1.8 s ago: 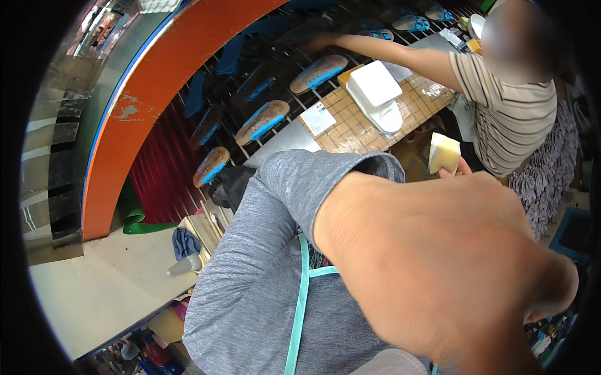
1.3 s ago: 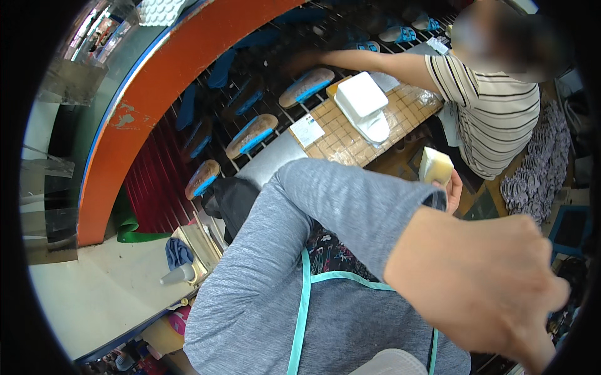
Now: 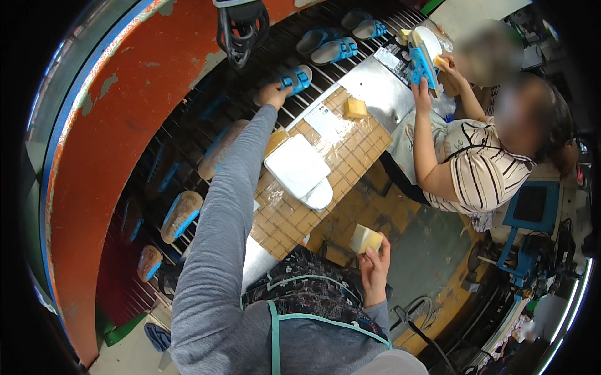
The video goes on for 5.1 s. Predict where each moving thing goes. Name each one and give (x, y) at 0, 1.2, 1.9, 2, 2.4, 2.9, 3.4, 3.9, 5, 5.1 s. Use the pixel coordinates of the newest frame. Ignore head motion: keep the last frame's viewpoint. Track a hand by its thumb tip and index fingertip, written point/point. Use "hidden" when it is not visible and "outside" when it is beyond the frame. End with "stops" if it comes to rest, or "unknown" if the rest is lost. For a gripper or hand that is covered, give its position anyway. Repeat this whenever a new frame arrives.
yellow sponge block: (366, 240) (347, 186) (308, 307) (314, 300) (315, 274) (320, 268) (326, 274) (323, 282) (301, 272) (300, 272)
cork sandal with blue straps: (285, 84) (240, 238) (291, 276) (293, 275) (298, 283) (300, 282) (309, 273) (322, 245) (253, 209) (250, 207)
left hand: (292, 88)/(280, 86) (214, 233)/(236, 219) (245, 266)/(285, 241) (245, 265)/(283, 239) (250, 267)/(287, 239) (255, 263)/(290, 237) (263, 254)/(303, 231) (268, 233)/(311, 212) (222, 243)/(251, 195) (221, 244)/(248, 195)
right hand: (367, 249)/(378, 234) (355, 193)/(351, 183) (331, 304)/(321, 314) (331, 301)/(329, 311) (329, 280)/(335, 287) (335, 275)/(340, 279) (338, 281)/(341, 288) (335, 285)/(336, 293) (314, 284)/(316, 272) (312, 284)/(315, 273)

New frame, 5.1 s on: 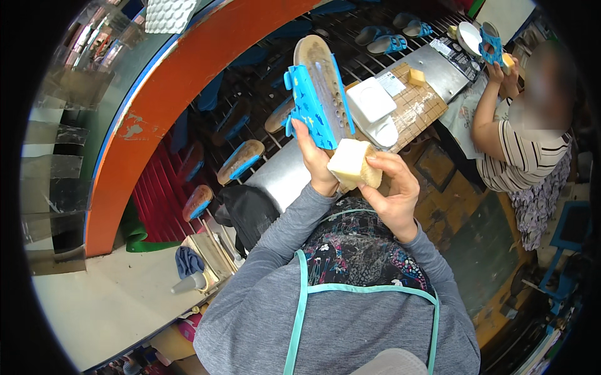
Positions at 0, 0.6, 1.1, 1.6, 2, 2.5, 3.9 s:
yellow sponge block: (354, 163) (366, 160) (387, 156) (383, 165) (395, 171) (414, 173) (397, 174)
cork sandal with blue straps: (320, 101) (335, 95) (342, 98) (342, 93) (365, 97) (350, 100) (309, 155)
left hand: (291, 119)/(319, 97) (302, 111)/(329, 92) (303, 111)/(330, 92) (306, 101)/(334, 85) (333, 93)/(360, 84) (317, 99)/(340, 91) (284, 112)/(319, 113)
right hand: (364, 185)/(368, 159) (369, 179)/(381, 158) (384, 169)/(403, 153) (385, 184)/(392, 166) (398, 189)/(403, 171) (410, 191)/(419, 176) (395, 194)/(413, 165)

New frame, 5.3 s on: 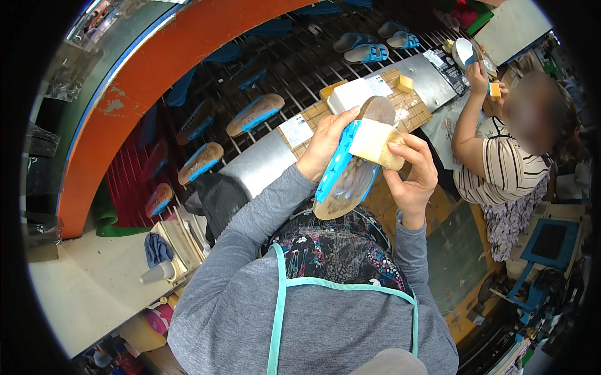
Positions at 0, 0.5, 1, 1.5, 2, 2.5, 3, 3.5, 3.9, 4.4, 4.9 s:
yellow sponge block: (377, 144) (375, 152) (364, 165) (353, 173) (348, 185) (351, 159) (348, 163) (369, 148) (371, 147) (368, 122) (357, 157)
cork sandal with blue straps: (351, 161) (356, 156) (363, 139) (363, 125) (362, 121) (330, 104) (315, 98) (313, 104) (309, 102) (336, 97) (333, 89)
left hand: (355, 109)/(367, 123) (361, 101)/(372, 114) (362, 87)/(373, 105) (359, 76)/(369, 94) (358, 73)/(369, 87) (300, 62)/(320, 73) (272, 64)/(295, 64) (270, 71)/(300, 64) (266, 69)/(292, 63) (297, 63)/(320, 72) (291, 56)/(309, 55)
right hand: (387, 165)/(392, 144) (384, 176)/(386, 153) (373, 186)/(375, 167) (366, 191)/(364, 174) (367, 200)/(359, 183) (362, 179)/(364, 158) (356, 183)/(362, 162) (362, 162)/(383, 147) (365, 167)/(381, 152) (367, 149)/(377, 131) (365, 179)/(371, 161)

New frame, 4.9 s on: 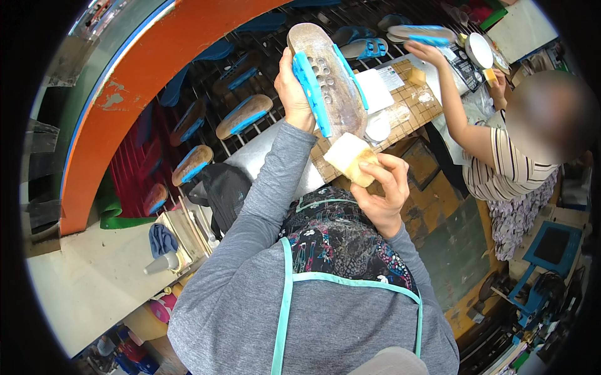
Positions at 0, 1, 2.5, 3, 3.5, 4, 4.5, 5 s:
yellow sponge block: (351, 158) (368, 149) (369, 148) (374, 154) (396, 157) (395, 159) (393, 156) (401, 168)
cork sandal with blue straps: (328, 84) (352, 108) (332, 84) (318, 76) (294, 73) (296, 67) (313, 71) hidden
left hand: (281, 51)/(302, 48) (311, 70)/(339, 75) (303, 59)/(320, 67) (304, 57)/(313, 79) (281, 74)/(285, 79) (288, 78)/(291, 79) (305, 91)/(297, 96) (349, 58)/(340, 59)
right hand: (359, 181)/(365, 164) (373, 166)/(380, 147) (376, 164)/(378, 144) (382, 166)/(386, 148) (399, 169)/(407, 154) (399, 172)/(408, 158) (398, 168)/(405, 156) (399, 179)/(409, 170)

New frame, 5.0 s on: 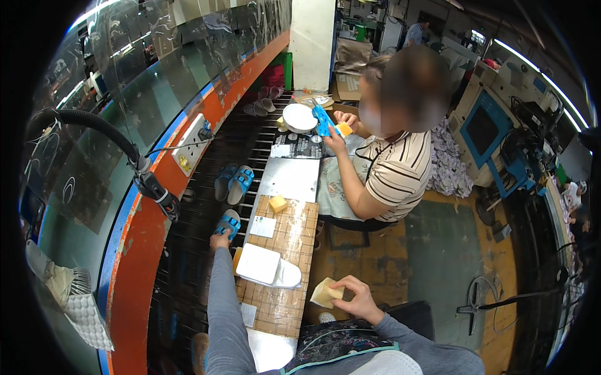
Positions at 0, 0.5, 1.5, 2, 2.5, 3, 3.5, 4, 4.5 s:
yellow sponge block: (327, 292) (329, 278) (298, 275) (303, 331) (296, 318) (298, 316) (298, 332) (308, 350) (290, 314)
cork sandal with blue straps: (226, 228) (214, 274) outside outside outside outside outside outside outside
left hand: (226, 229)/(221, 234) (208, 276)/(212, 275) (221, 341)/(238, 319) (256, 337)/(275, 309) (261, 336)/(279, 313) (261, 332)/(278, 308) (251, 323)/(271, 302) (244, 318)/(265, 291) (249, 319)/(268, 296)
right hand: (334, 299)/(333, 287) (337, 283)/(337, 271) (305, 281)/(298, 265) (323, 330)/(311, 330) (316, 322)/(308, 319) (319, 318)/(308, 317) (318, 331)/(305, 334) (324, 341)/(310, 347) (312, 316)/(299, 315)

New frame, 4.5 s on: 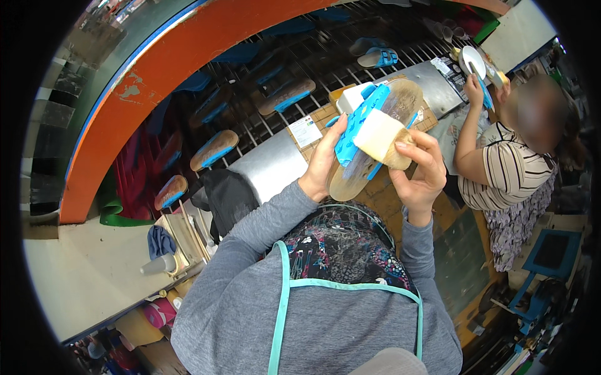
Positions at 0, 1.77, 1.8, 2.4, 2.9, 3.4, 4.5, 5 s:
yellow sponge block: (383, 140) (347, 148) (343, 154) (363, 156) (342, 166) (387, 158) (354, 161) (359, 139)
cork sandal with blue straps: (370, 139) (340, 100) (334, 98) (316, 94) (309, 89) (303, 106) (337, 150) (335, 161)
left hand: (339, 114)/(371, 116) (299, 98)/(335, 88) (295, 96)/(330, 86) (276, 95)/(310, 83) (272, 90)/(302, 77) (249, 119)/(269, 95) (326, 101)/(340, 113) (331, 107)/(346, 117)
right hand: (391, 165)/(396, 144) (358, 172)/(361, 149) (354, 176)/(356, 153) (358, 172)/(376, 154) (340, 184)/(349, 165) (384, 165)/(390, 154) (369, 179)/(363, 159) (371, 158)/(370, 139)

